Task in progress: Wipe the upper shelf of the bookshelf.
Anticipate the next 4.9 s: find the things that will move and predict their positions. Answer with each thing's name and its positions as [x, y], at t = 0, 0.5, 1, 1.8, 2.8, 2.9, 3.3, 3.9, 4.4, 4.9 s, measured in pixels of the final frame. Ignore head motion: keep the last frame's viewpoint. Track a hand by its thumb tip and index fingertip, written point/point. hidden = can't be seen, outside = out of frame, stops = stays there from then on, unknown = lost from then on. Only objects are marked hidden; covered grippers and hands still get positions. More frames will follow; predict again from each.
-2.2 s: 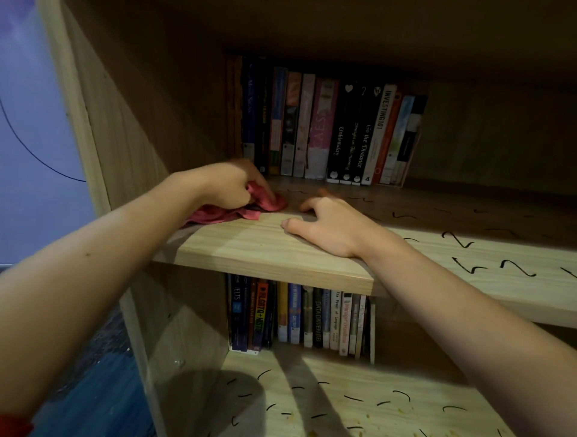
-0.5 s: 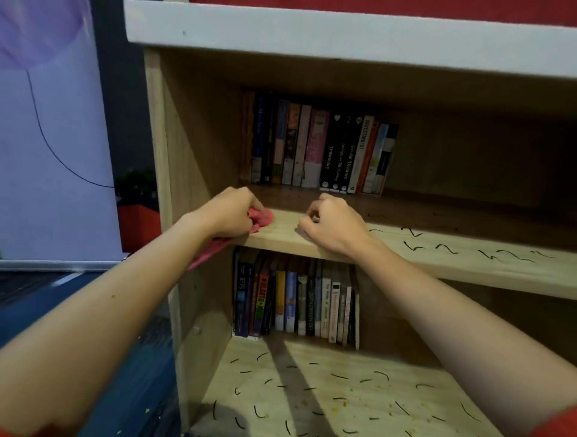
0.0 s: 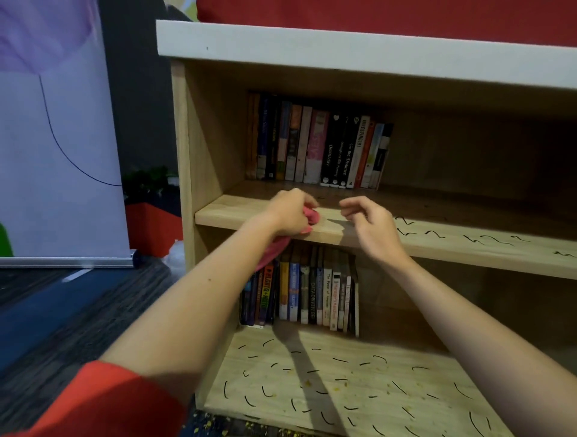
pink cleaning cloth: [279, 243] [298, 237] [292, 243] [266, 205] [322, 234] [319, 235] [318, 231] [321, 217] [328, 212] [320, 204]
left hand: [309, 226]/[317, 203] [316, 215]/[311, 198] [230, 197]/[240, 187] [235, 178]/[236, 158] [248, 188]/[239, 182] [249, 188]/[242, 183] [270, 187]/[263, 188] [275, 184]/[282, 181] [276, 187]/[283, 185] [281, 189]/[281, 189]
right hand: [354, 210]/[338, 201] [340, 192]/[325, 188] [273, 205]/[281, 197] [239, 191]/[241, 194] [312, 204]/[298, 197] [303, 201]/[295, 199] [293, 199]/[290, 191] [292, 196]/[291, 197] [299, 195]/[294, 192] [296, 188]/[293, 189]

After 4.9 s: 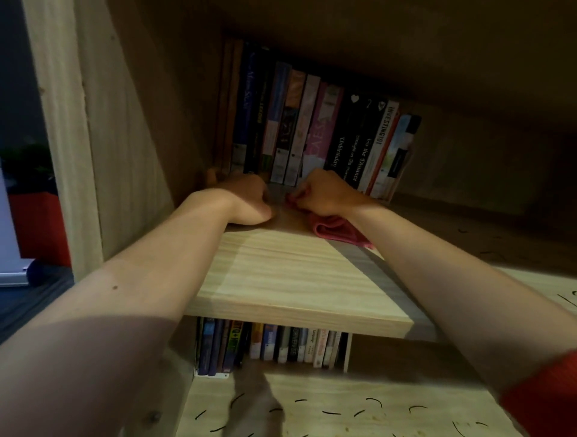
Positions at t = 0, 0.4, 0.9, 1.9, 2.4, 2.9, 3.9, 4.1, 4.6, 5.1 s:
pink cleaning cloth: [334, 228] [333, 225] [334, 222] [399, 286] [386, 276] [379, 246] [380, 240] [372, 245] [384, 242] [374, 242]
left hand: [278, 204]/[273, 200] [277, 204]/[267, 204] [280, 204]/[260, 196] [286, 193]/[299, 202] [311, 208]/[308, 209] [326, 227]/[313, 217] [327, 229]/[312, 214] [325, 233]/[313, 230] [326, 231]/[314, 225] [327, 232]/[312, 221]
right hand: [298, 202]/[290, 202] [296, 201]/[287, 200] [294, 198]/[298, 195] [384, 245]/[354, 242] [362, 234]/[337, 230] [344, 214]/[334, 210] [342, 210]/[330, 212] [328, 215]/[312, 216] [336, 212]/[333, 213] [327, 210]/[321, 212]

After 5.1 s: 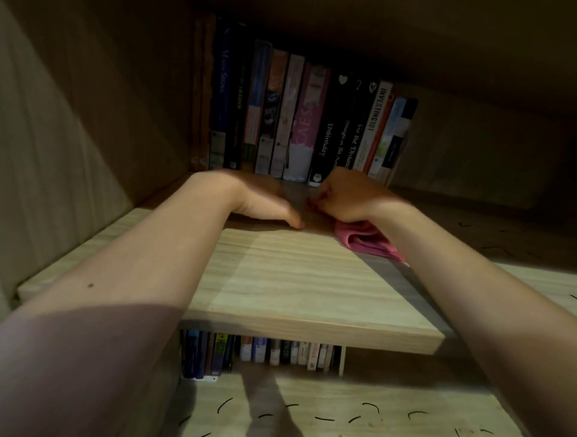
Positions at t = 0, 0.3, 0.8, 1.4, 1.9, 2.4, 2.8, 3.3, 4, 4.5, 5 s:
pink cleaning cloth: [362, 237] [358, 237] [360, 236] [352, 242] [389, 296] [364, 252] [361, 281] [394, 271] [402, 226] [408, 225] [400, 224]
left hand: [307, 225]/[294, 214] [308, 227]/[295, 221] [306, 227]/[295, 218] [293, 205]/[289, 211] [281, 193]/[302, 201] [307, 197]/[322, 202] [252, 169]/[277, 165] [293, 195]/[300, 196] [325, 193]/[323, 195] [329, 199]/[323, 198] [331, 199]/[326, 200]
right hand: [310, 202]/[304, 204] [308, 204]/[310, 200] [306, 203]/[292, 203] [304, 207]/[290, 210] [334, 228]/[316, 227] [370, 245]/[347, 240] [325, 231]/[297, 230] [349, 224]/[331, 224] [360, 196]/[362, 196] [361, 203]/[362, 202] [353, 201]/[342, 202]

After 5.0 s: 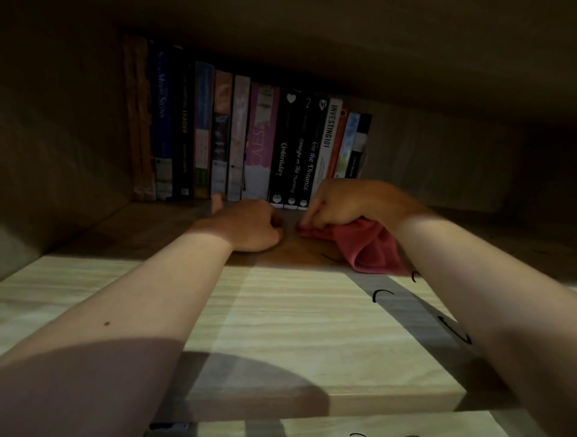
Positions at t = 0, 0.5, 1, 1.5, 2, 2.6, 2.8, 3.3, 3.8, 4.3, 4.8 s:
pink cleaning cloth: [361, 243] [346, 243] [354, 243] [338, 243] [369, 243] [362, 254] [348, 260] [371, 264] [401, 277] [389, 282] [401, 287]
left hand: [286, 222]/[284, 222] [285, 223]/[282, 223] [282, 224]/[282, 222] [280, 223]/[282, 223] [281, 223]/[280, 220] [281, 223]/[284, 227] [281, 221]/[283, 224] [268, 238]/[265, 225] [281, 232]/[270, 244] [282, 235]/[276, 238] [286, 236]/[276, 233]
right hand: [310, 223]/[301, 224] [294, 222]/[298, 217] [298, 222]/[299, 220] [293, 220]/[293, 215] [317, 222]/[307, 222] [306, 225]/[300, 222] [305, 228]/[298, 224] [325, 240]/[311, 243] [356, 242]/[336, 249] [339, 243]/[317, 259] [349, 252]/[346, 271]

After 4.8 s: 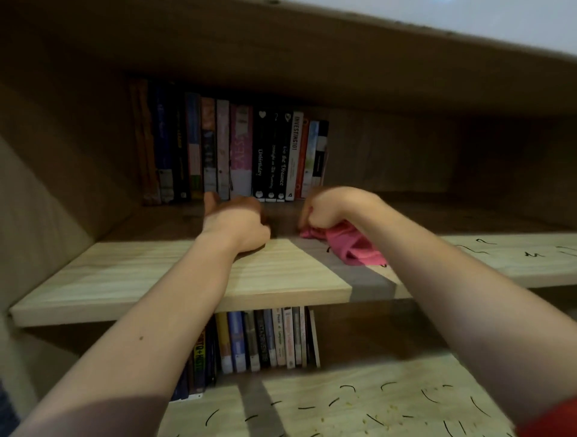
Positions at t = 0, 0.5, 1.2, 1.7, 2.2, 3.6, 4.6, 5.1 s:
pink cleaning cloth: [348, 243] [345, 250] [398, 258] [392, 261] [404, 254] [394, 275] [427, 293] [447, 315]
left hand: [266, 217]/[259, 216] [274, 226]/[285, 232] [300, 237]/[307, 241] [309, 242]/[307, 242] [308, 242]/[307, 242] [298, 236]/[301, 238] [332, 236]/[329, 239] [328, 239]/[329, 247]
right hand: [311, 224]/[311, 237] [308, 225]/[288, 241] [357, 221]/[327, 239] [349, 231]/[323, 247] [360, 231]/[340, 246] [350, 241]/[328, 245] [415, 234]/[389, 222] [408, 256]/[373, 266]

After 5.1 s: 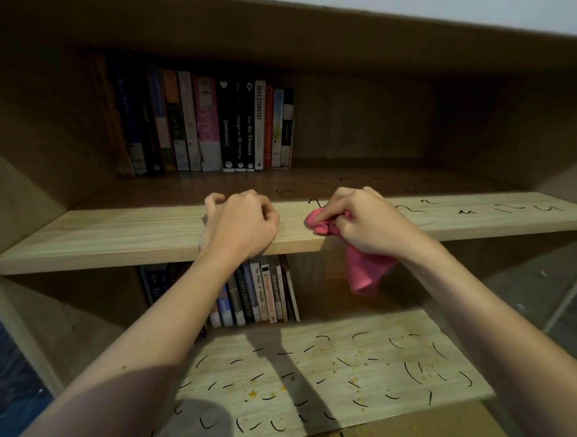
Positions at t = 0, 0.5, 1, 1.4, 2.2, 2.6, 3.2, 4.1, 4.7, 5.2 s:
pink cleaning cloth: [362, 261] [375, 244] [339, 254] [337, 261] [299, 260] [311, 267] [347, 271] [400, 247] [363, 259] [374, 248]
left hand: [270, 202]/[275, 209] [266, 204]/[275, 204] [260, 209]/[273, 201] [234, 197]/[257, 196] [213, 198]/[243, 189] [220, 198]/[246, 194] [284, 208]/[294, 210] [288, 204]/[308, 210] [292, 201]/[307, 206] [281, 193]/[295, 195]
right hand: [335, 214]/[305, 223] [339, 206]/[319, 212] [301, 214]/[284, 217] [295, 215]/[277, 221] [263, 212]/[238, 213] [283, 211]/[255, 215] [331, 216]/[312, 212] [369, 200]/[347, 205] [337, 209]/[312, 213] [340, 203]/[320, 195]

